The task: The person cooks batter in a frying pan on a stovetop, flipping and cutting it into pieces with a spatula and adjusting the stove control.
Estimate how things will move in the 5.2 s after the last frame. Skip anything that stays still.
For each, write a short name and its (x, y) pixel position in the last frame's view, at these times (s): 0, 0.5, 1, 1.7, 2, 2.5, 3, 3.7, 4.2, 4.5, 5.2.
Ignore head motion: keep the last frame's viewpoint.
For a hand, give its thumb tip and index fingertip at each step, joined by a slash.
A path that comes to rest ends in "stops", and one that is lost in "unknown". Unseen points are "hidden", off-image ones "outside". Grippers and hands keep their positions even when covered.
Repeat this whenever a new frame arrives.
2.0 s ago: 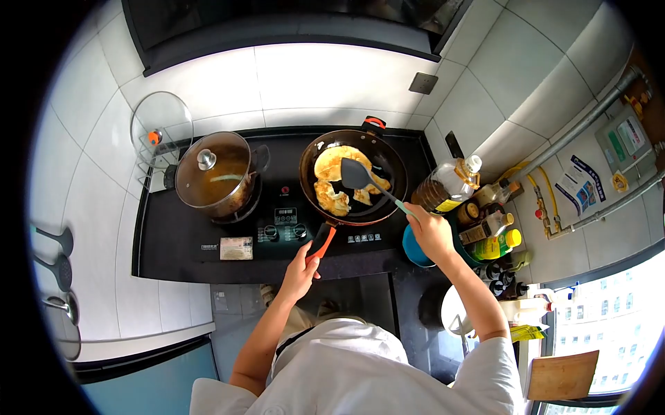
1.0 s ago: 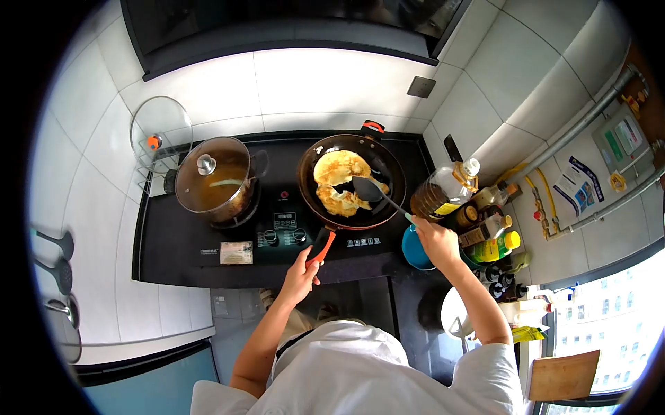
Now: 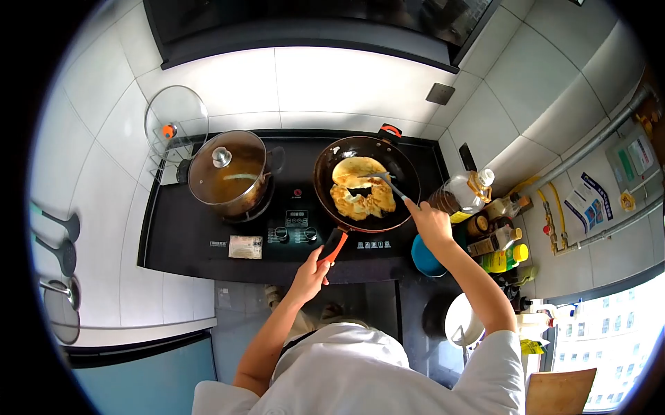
spatula with mint green handle: (393, 187) (389, 183) (390, 189) (395, 198) stops
left hand: (328, 262)/(323, 248) (328, 261)/(323, 247) (328, 262)/(323, 247) (324, 259)/(320, 251) (303, 262)/(303, 255) (316, 238)/(305, 227) (316, 237)/(306, 230) (287, 240)/(272, 227) (284, 242)/(271, 226) (282, 239)/(276, 222) (283, 238)/(276, 228)
right hand: (422, 213)/(408, 197) (421, 213)/(408, 195) (419, 220)/(408, 202) (412, 241)/(412, 219) (408, 260)/(423, 242) (406, 264)/(418, 247) (411, 269)/(423, 253) (403, 268)/(416, 251) (398, 260)/(412, 243) (382, 257)/(398, 241) (380, 266)/(397, 252)

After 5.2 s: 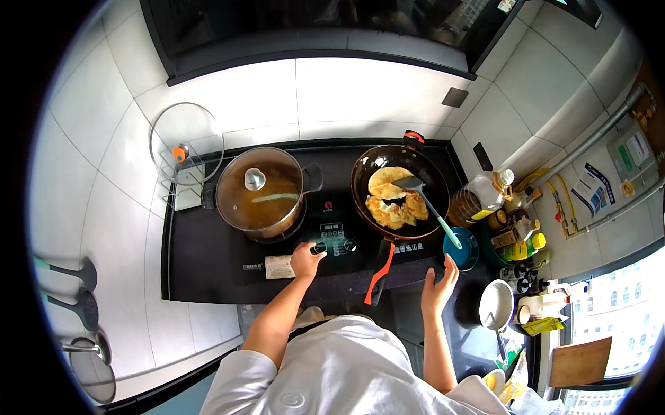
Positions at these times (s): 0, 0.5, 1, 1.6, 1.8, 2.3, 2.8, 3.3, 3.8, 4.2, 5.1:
spatula with mint green handle: (431, 205) (431, 205) (433, 208) (427, 201) (434, 215) (439, 226) (446, 221) (431, 208) (424, 205) (418, 193) (433, 214)
left hand: (324, 254)/(314, 244) (323, 254)/(313, 237) (381, 274)/(367, 255) (387, 271)/(375, 260) (387, 272)/(372, 259) stops
right hand: (432, 271)/(447, 256) (439, 273)/(454, 258) (450, 257)/(459, 243) (448, 230)/(449, 217) (464, 243)/(463, 231) (463, 254)/(462, 242) (466, 253)/(466, 242) (449, 236)/(450, 224) (444, 232)/(444, 220) (437, 226)/(438, 215) (450, 248)/(451, 238)

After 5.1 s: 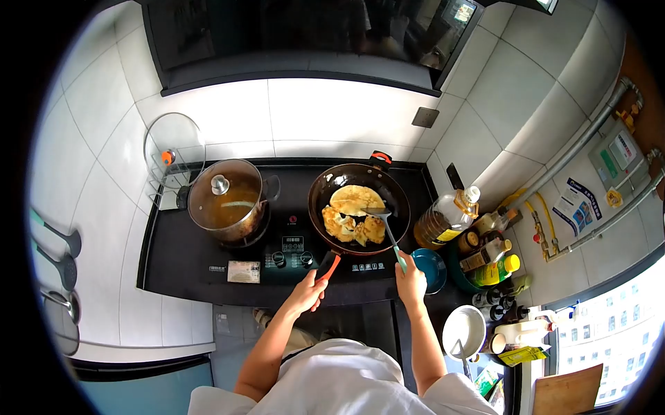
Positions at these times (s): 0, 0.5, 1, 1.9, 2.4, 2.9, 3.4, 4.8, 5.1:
spatula with mint green handle: (390, 231) (390, 239) (378, 245) (403, 247) (403, 247) (400, 242) (400, 246) (384, 225) (384, 229)
right hand: (399, 265)/(402, 254) (398, 271)/(401, 260) (397, 275)/(399, 264) (415, 277)/(417, 268) (414, 274)/(416, 264) (411, 272)/(413, 262) (412, 276)/(415, 268) (392, 256)/(395, 245) (390, 265)/(394, 254)

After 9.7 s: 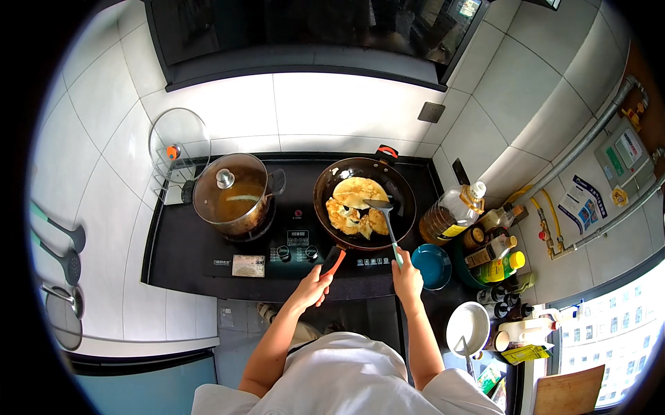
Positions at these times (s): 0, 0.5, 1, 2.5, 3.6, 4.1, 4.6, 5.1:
left hand: (331, 276)/(320, 264) (331, 276)/(320, 265) (331, 276)/(320, 265) (331, 274)/(328, 281) (305, 259)/(307, 266) (317, 258)/(307, 248) stops

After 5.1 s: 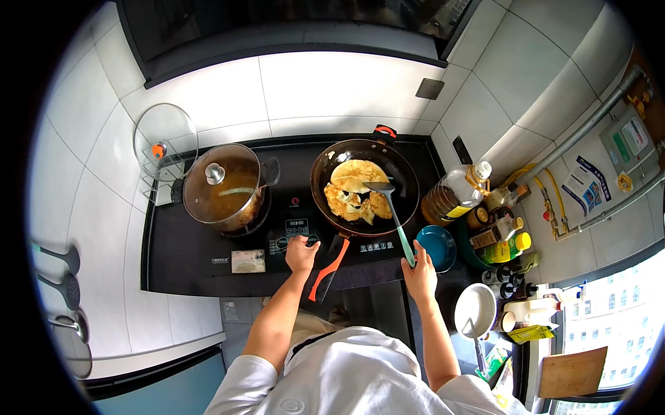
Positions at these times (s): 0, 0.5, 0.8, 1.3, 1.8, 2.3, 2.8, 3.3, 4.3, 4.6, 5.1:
spatula with mint green handle: (395, 213) (395, 214) (395, 214) (395, 215) (395, 215) (394, 213) (395, 212) (399, 194) (386, 210) (387, 211) (412, 200)
left hand: (318, 244)/(305, 242) (318, 245)/(304, 242) (317, 245)/(305, 243) (318, 245)/(306, 244) (317, 245)/(317, 252) (331, 264)/(324, 256) stops

